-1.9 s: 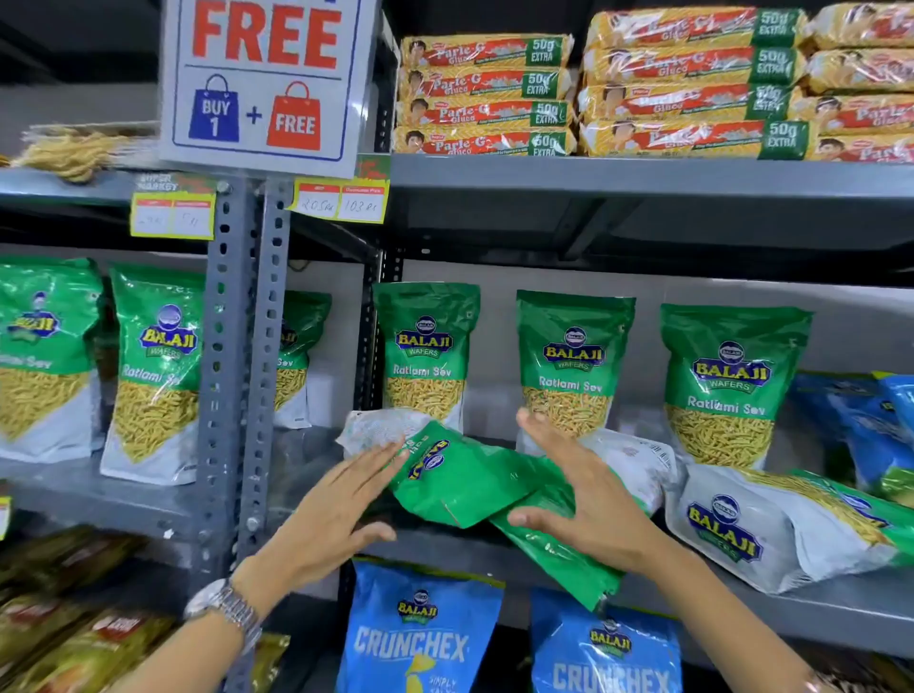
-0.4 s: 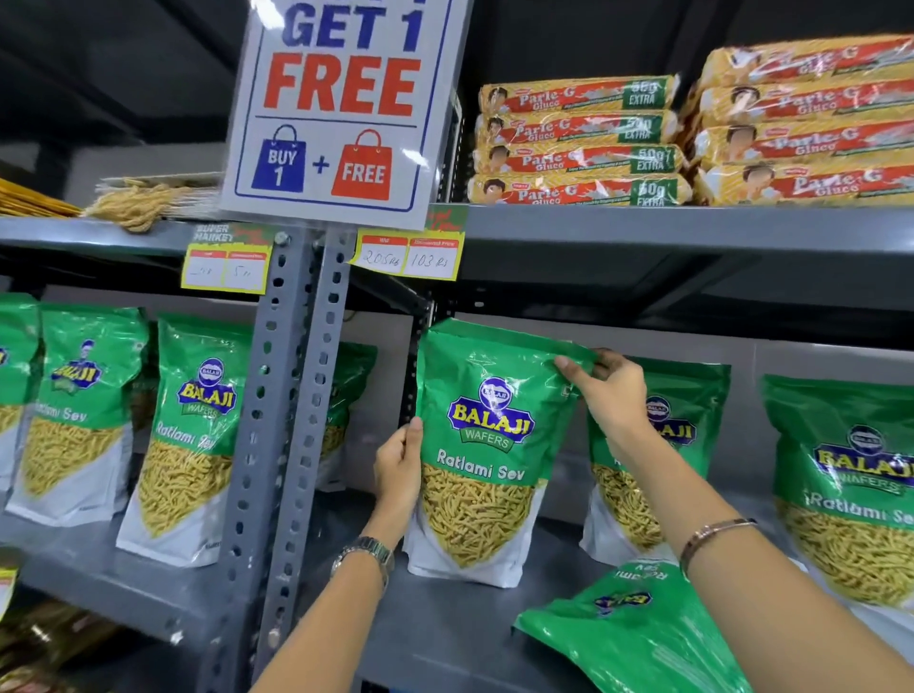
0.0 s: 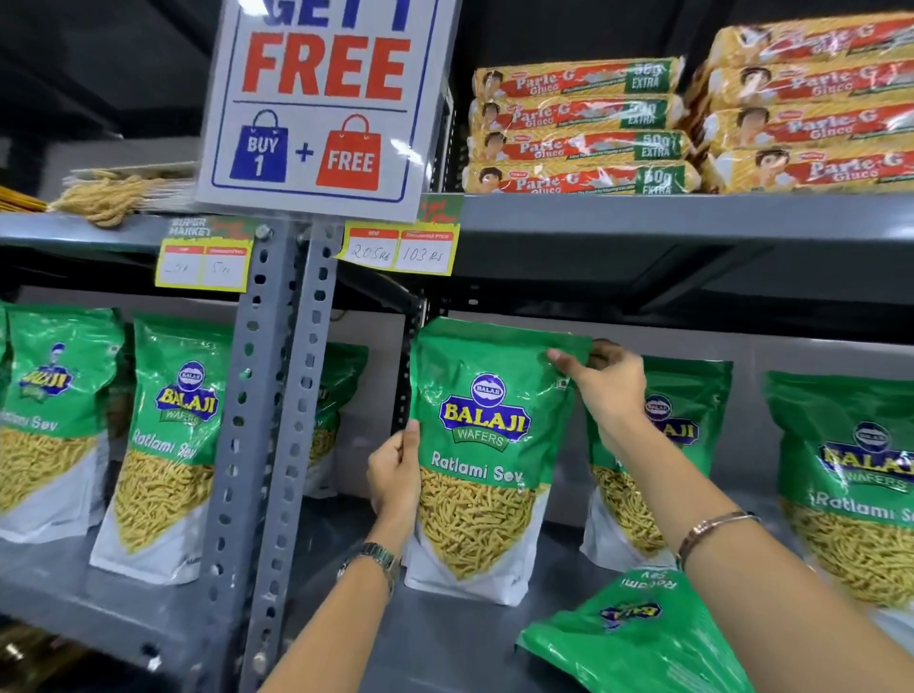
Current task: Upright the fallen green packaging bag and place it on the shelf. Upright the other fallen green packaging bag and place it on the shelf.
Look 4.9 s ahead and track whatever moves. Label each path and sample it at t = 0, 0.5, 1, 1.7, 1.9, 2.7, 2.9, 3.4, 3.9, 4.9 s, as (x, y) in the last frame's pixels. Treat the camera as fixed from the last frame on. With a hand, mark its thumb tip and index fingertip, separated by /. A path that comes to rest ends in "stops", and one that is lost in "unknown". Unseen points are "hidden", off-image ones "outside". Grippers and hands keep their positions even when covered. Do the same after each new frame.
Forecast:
green Balaji Ratlami Sev bag: (483, 462) (480, 467) (481, 465) (481, 461) (479, 460) (453, 468) stops
green Balaji Ratlami Sev bag: (650, 632) (650, 632) (650, 632) (650, 632) (650, 632) (650, 632) (650, 632) (650, 632) (700, 601) (693, 497)
left hand: (412, 422)/(422, 459) (413, 427)/(429, 456) (414, 427)/(432, 444) (417, 448)/(430, 465) (427, 448)/(431, 477) (394, 465)/(401, 475) (393, 465)/(402, 473) outside/(600, 610) (595, 557)/(614, 547) (681, 326)/(665, 320)
right hand: (548, 346)/(583, 347) (544, 347)/(559, 351) (550, 346)/(577, 348) (523, 493)/(556, 455) (501, 490)/(534, 474) (478, 502)/(517, 481) (494, 532)/(525, 479) outside/(782, 600) outside/(762, 623) (785, 472)/(778, 487)

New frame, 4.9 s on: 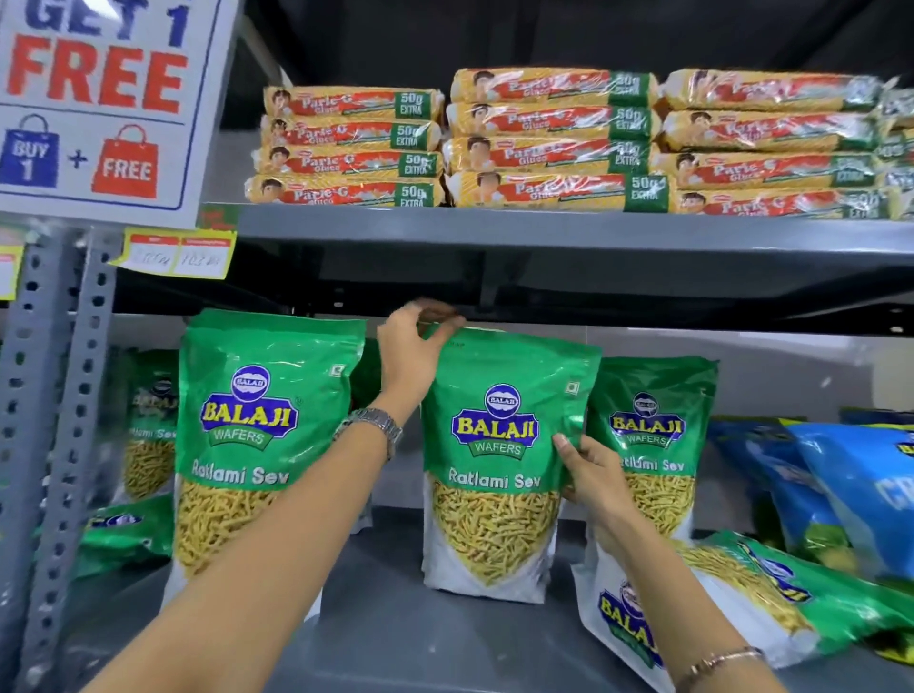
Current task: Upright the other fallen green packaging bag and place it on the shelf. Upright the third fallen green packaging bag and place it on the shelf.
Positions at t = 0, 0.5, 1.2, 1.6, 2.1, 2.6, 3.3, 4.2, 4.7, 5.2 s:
green Balaji Ratlami Sev bag: (497, 467) (497, 467) (492, 465) (484, 468) (473, 475) stops
green Balaji Ratlami Sev bag: (743, 600) (743, 600) (743, 600) (743, 600) (743, 600) (743, 600) (704, 601) (700, 516) (674, 491) (679, 491)
left hand: (464, 319)/(454, 314) (434, 325)/(431, 319) (459, 414)/(426, 420) (473, 472)/(445, 450) (454, 484)/(429, 457) (461, 474)/(390, 430) (676, 551)/(647, 529) (725, 634)/(615, 519) (707, 621)/(587, 514) (704, 628)/(601, 522)
right hand: (554, 438)/(546, 450) (550, 432)/(538, 445) (501, 480)/(530, 452) (496, 482)/(521, 457) (488, 495)/(518, 465) (515, 482)/(572, 446) (746, 565)/(829, 580) (718, 504)/(784, 422) (731, 461)/(736, 429) (753, 462)/(740, 454)

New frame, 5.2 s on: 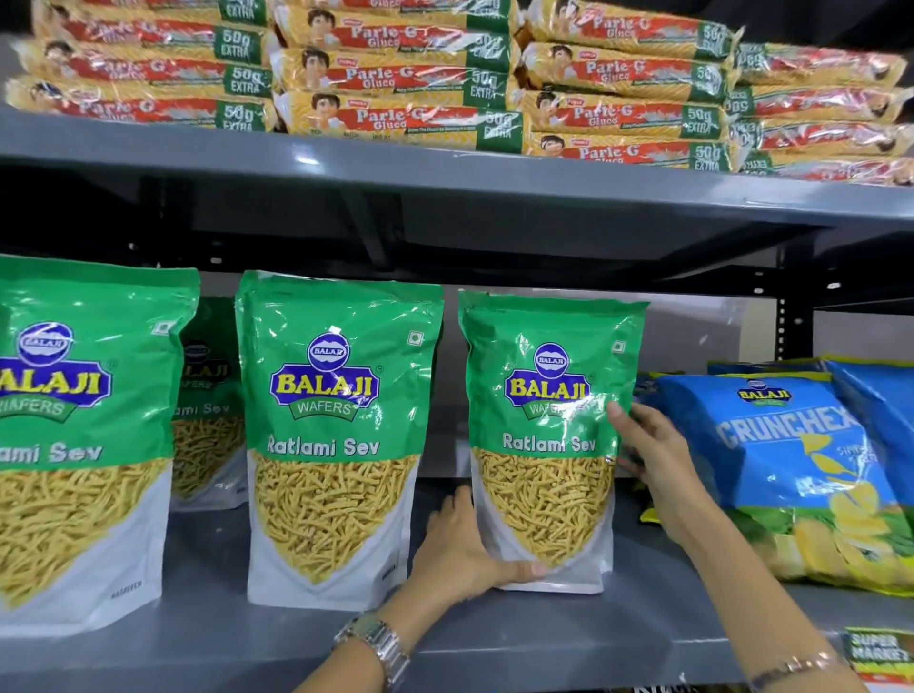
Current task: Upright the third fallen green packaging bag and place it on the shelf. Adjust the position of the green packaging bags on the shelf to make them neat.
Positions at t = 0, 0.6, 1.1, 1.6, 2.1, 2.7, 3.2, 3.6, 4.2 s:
green Balaji Ratlami Sev bag: (547, 443) (548, 444) (567, 450) stops
left hand: (553, 569)/(477, 477) (549, 542)/(483, 458) (565, 566)/(480, 465) (569, 567)/(483, 470) (524, 569)/(456, 459) (270, 581)/(260, 483) (273, 580)/(253, 495) (271, 592)/(246, 506) (138, 549)/(81, 467)
right hand: (606, 412)/(602, 405) (566, 532)/(572, 466) (593, 558)/(589, 481) (595, 558)/(594, 489) (609, 529)/(673, 475) (318, 561)/(406, 471) (344, 570)/(383, 511) (348, 582)/(386, 520) (213, 614)/(292, 508)

